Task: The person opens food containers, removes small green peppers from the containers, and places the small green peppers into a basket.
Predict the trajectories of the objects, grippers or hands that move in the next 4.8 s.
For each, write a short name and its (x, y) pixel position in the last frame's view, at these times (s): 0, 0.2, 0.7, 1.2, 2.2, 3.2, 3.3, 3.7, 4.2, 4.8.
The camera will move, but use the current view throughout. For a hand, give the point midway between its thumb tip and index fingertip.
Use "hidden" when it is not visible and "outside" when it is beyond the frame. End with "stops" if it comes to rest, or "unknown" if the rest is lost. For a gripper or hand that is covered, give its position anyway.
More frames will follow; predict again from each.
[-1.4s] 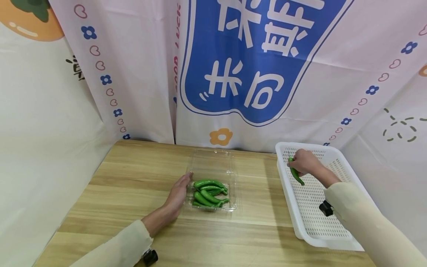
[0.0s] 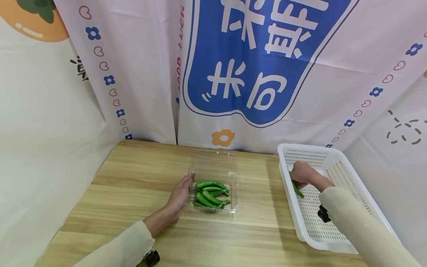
right hand: (286, 180) (285, 180) (283, 181) (285, 181) (289, 160) (273, 157) (270, 158) (260, 161) (247, 167) (232, 175)

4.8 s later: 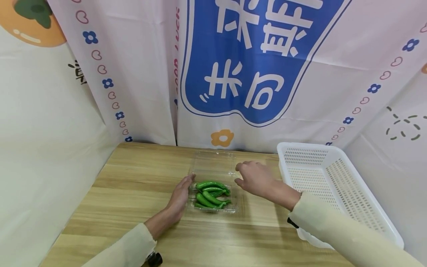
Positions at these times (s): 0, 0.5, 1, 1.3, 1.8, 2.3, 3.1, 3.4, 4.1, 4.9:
small green pepper: (211, 199) (211, 199) (211, 199) (211, 199) (208, 196) (208, 196) (208, 195) (209, 193) (212, 187) (226, 177)
right hand: (231, 175) (221, 181) (215, 190) (210, 196) (207, 199) (204, 201) (203, 200) (203, 199) (205, 193) (219, 183)

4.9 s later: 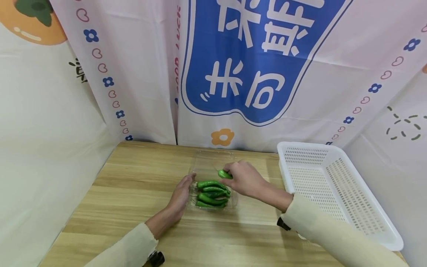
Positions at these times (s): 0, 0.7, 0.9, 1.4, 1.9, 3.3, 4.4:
small green pepper: (227, 176) (251, 171) (258, 168) (273, 165) (286, 163) (299, 169) (299, 179)
right hand: (219, 182) (242, 176) (249, 173) (265, 169) (277, 168) (287, 166) (288, 174)

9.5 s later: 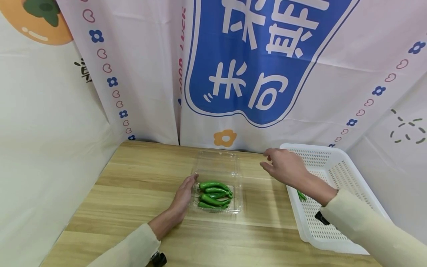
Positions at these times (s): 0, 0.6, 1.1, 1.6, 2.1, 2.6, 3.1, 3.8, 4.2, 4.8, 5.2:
right hand: (257, 160) (241, 165) (230, 170) (221, 180) (213, 190) (210, 197) (208, 199) (207, 201) stops

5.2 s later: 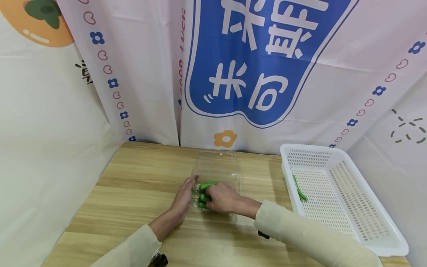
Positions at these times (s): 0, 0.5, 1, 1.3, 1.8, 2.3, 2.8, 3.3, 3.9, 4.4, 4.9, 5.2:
small green pepper: (204, 198) (206, 198) (207, 196) (210, 195) (216, 191) (221, 187) (229, 181) (239, 175) (253, 168) (263, 162) (274, 154) (280, 152)
right hand: (205, 202) (204, 203) (206, 200) (208, 198) (214, 194) (216, 190) (223, 183) (233, 177) (247, 171) (257, 164) (268, 156) (274, 154)

